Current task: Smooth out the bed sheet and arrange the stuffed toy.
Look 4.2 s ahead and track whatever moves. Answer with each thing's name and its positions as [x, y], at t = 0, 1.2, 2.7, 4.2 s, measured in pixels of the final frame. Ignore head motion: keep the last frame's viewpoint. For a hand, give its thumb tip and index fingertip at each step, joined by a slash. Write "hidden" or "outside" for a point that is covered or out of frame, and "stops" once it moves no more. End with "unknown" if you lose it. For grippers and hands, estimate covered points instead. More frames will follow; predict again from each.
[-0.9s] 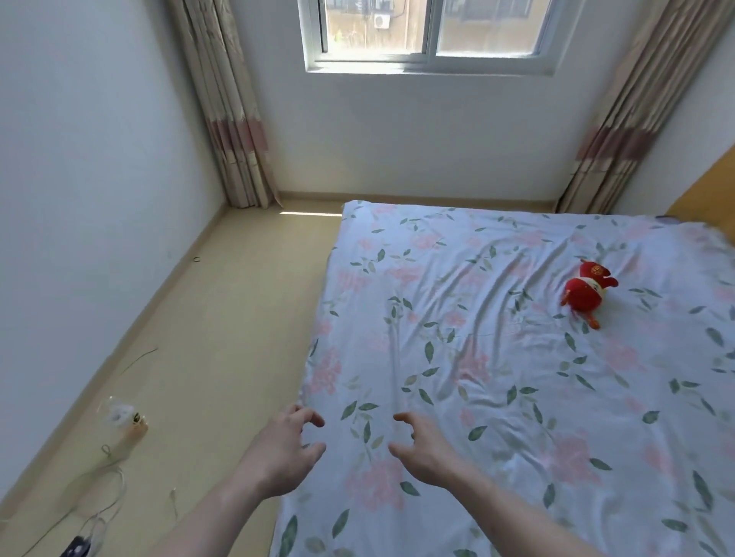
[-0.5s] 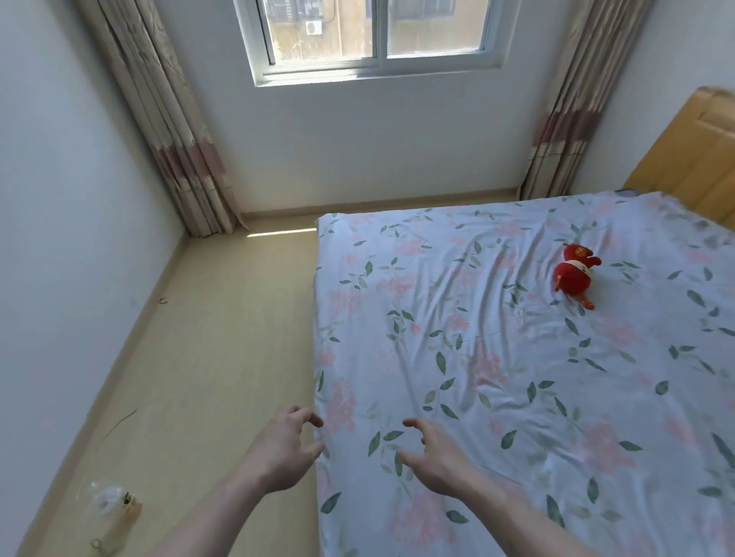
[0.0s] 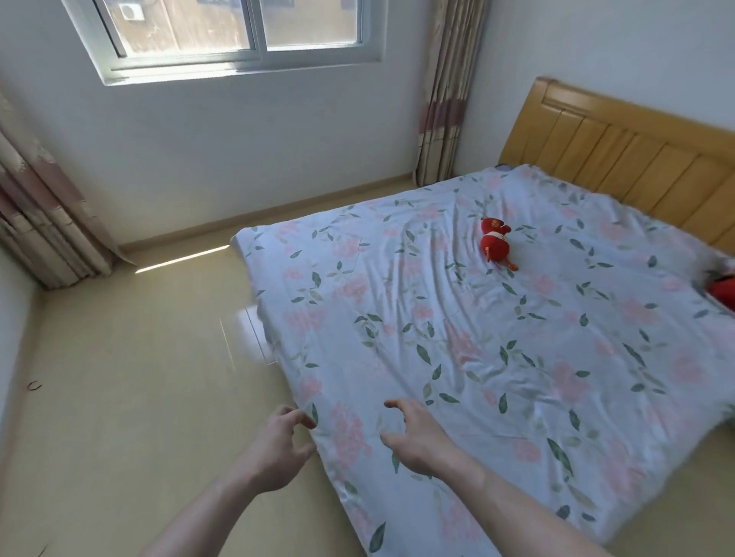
left hand: [315, 438]/[315, 425] [207, 243]/[210, 238] [216, 130]/[220, 131] [373, 127]/[378, 131]
right hand: [382, 430]/[384, 398] [258, 241]/[268, 231] [246, 140]/[256, 141] [371, 138]/[379, 145]

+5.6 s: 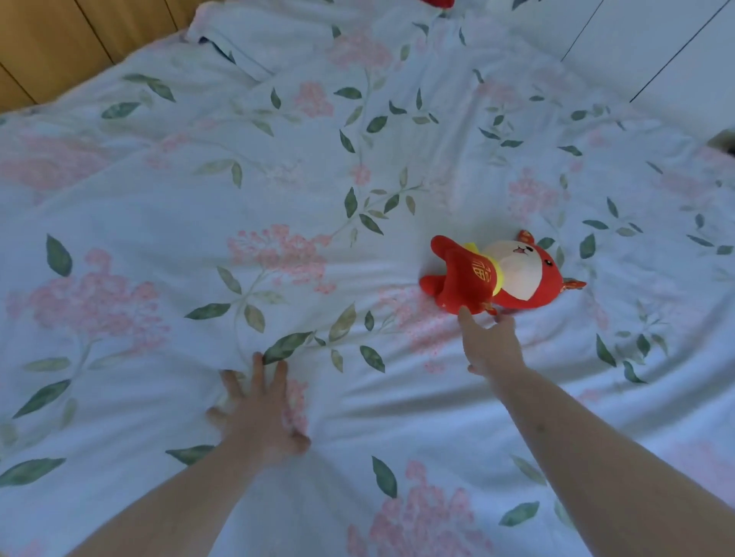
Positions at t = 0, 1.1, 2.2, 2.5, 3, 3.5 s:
red plush dog with yellow scarf: [496, 274] [319, 370] outside outside outside outside
left hand: [312, 441]/[280, 358] [211, 472]/[215, 431] outside outside outside outside
right hand: [461, 308]/[492, 313] [344, 453]/[335, 427] outside outside/[17, 229] outside/[12, 240] outside

